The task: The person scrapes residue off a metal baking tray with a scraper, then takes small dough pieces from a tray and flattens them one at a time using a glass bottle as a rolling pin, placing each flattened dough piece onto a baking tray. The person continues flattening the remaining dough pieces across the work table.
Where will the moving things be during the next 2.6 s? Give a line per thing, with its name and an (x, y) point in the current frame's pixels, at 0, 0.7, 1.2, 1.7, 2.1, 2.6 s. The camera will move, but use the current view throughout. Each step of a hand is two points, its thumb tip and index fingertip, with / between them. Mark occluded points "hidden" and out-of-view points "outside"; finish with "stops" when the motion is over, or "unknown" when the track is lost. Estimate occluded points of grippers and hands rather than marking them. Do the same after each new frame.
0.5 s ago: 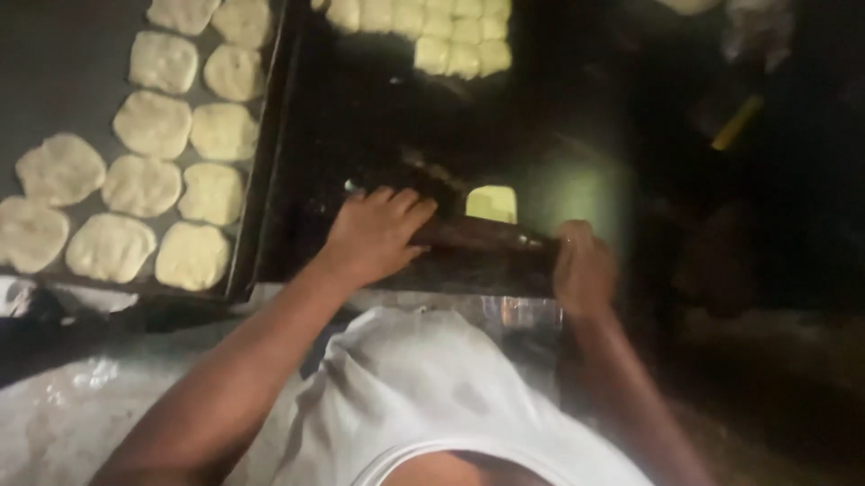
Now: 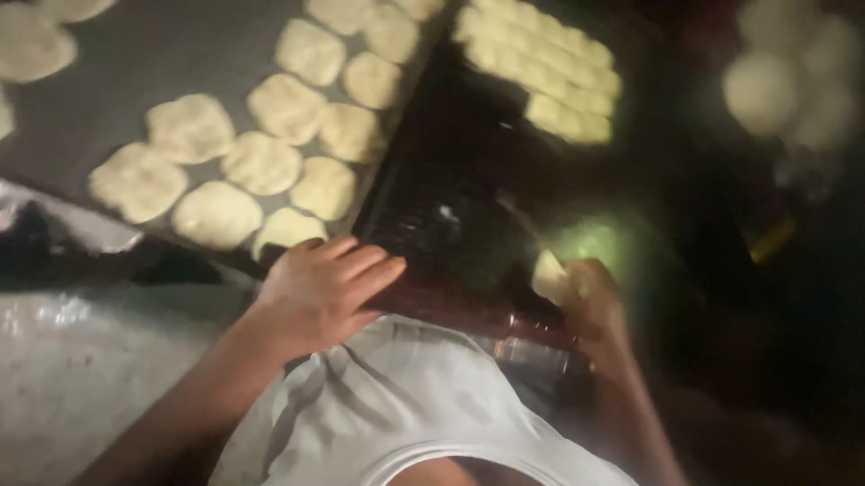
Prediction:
dark brown rolling pin: (453, 305) (228, 302) (307, 255) (448, 197) (519, 229) (508, 252)
small pale dough piece: (550, 277) (201, 86) (217, 59) stops
small pale dough piece: (543, 112) (543, 112) (544, 108) (573, 255) (582, 256) (582, 256)
left hand: (375, 321)/(403, 267) (195, 350)/(155, 293) (267, 291)/(241, 235) (410, 230)/(402, 177) (477, 233)/(490, 180) (471, 257)/(500, 216)
right hand: (548, 278)/(565, 278) (254, 122)/(223, 104) (564, 117)/(561, 96) (546, 286)/(583, 235) (603, 285)/(607, 265) (608, 274)/(600, 268)

